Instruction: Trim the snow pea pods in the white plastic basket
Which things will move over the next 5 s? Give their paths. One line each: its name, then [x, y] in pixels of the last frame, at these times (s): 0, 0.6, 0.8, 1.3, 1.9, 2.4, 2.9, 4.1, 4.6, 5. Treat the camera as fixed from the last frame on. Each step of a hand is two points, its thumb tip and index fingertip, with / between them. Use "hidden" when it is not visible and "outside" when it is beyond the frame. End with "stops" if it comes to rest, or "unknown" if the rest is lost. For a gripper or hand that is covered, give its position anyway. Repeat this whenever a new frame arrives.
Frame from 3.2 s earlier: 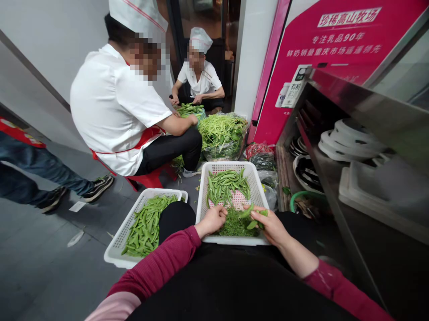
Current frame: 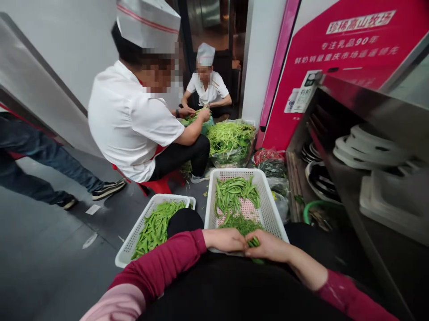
bunch of snow pea pods: [254, 244] [265, 183] [255, 199] [255, 217] [275, 216] [255, 236] [260, 198] hidden hidden [262, 233]
left hand: [244, 251]/[241, 258] [241, 228]/[235, 238] [238, 235]/[234, 240] [243, 213]/[244, 220] [238, 240]/[239, 240] [248, 239]/[241, 245] [238, 234]/[237, 240] unknown
right hand: [249, 256]/[251, 254] [257, 183]/[258, 183] [251, 189]/[250, 190] [252, 221]/[255, 219] [266, 213]/[268, 219] [254, 231]/[252, 227] [256, 191]/[255, 195] unknown

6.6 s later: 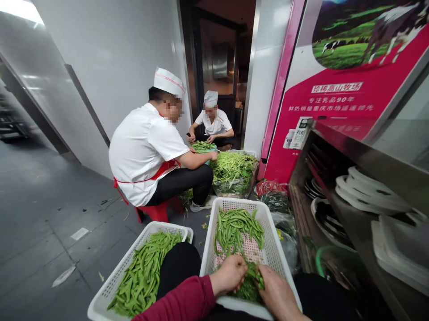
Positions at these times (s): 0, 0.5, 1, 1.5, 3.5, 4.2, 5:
bunch of snow pea pods: [255, 276] [261, 284] [275, 263] [258, 286] [261, 282] [286, 310] [264, 289]
left hand: [250, 266]/[247, 274] [255, 274]/[250, 278] [243, 277]/[245, 259] [245, 286]/[242, 293] [250, 275]/[249, 276] [239, 267]/[246, 251] [249, 314]/[239, 308]
right hand: [267, 288]/[258, 280] [258, 284]/[258, 286] [267, 256]/[271, 262] [254, 294]/[254, 292] [255, 268]/[256, 271] [273, 296]/[274, 297] [265, 306]/[259, 295]

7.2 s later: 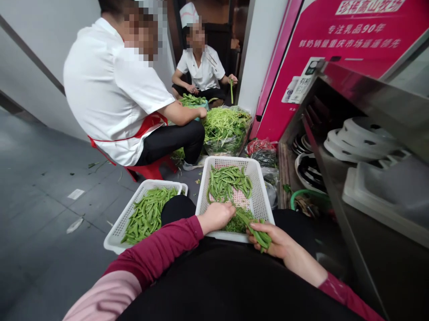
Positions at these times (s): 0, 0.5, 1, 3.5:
bunch of snow pea pods: [259, 235] [248, 219] [246, 201] [158, 198]
left hand: [234, 217]/[235, 214] [239, 213]/[237, 222] [235, 206]/[233, 194] [162, 195]/[163, 194]
right hand: [251, 225]/[252, 229] [239, 215]/[240, 213] [242, 191]/[242, 186] [252, 186]/[250, 182]

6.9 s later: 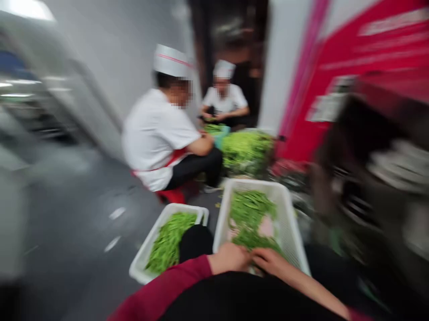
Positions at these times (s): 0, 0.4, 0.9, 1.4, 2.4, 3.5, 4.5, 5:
small bunch of snow pea pods: hidden [258, 235] [311, 231] [300, 232] [280, 234] [267, 247] [283, 224] [290, 214]
left hand: [248, 268]/[247, 269] [260, 234]/[254, 239] unknown
right hand: [237, 246]/[236, 247] [261, 235]/[261, 238] [313, 226]/[306, 220] [279, 219]/[281, 216] [274, 225]/[278, 233] [264, 241]/[261, 242] [271, 253]/[277, 252] [284, 212]/[283, 214]

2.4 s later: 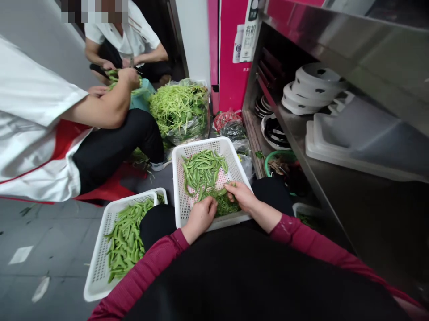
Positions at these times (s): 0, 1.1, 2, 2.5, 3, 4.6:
small bunch of snow pea pods: [230, 190] [222, 208] [230, 180] [233, 167] [219, 182] [225, 220]
left hand: [216, 203]/[217, 206] [217, 212]/[215, 218] unknown
right hand: [223, 185]/[228, 190] [218, 203]/[216, 206] [226, 214]/[231, 211] [228, 168]/[228, 170] [211, 177]/[213, 182] [227, 234]/[229, 225]

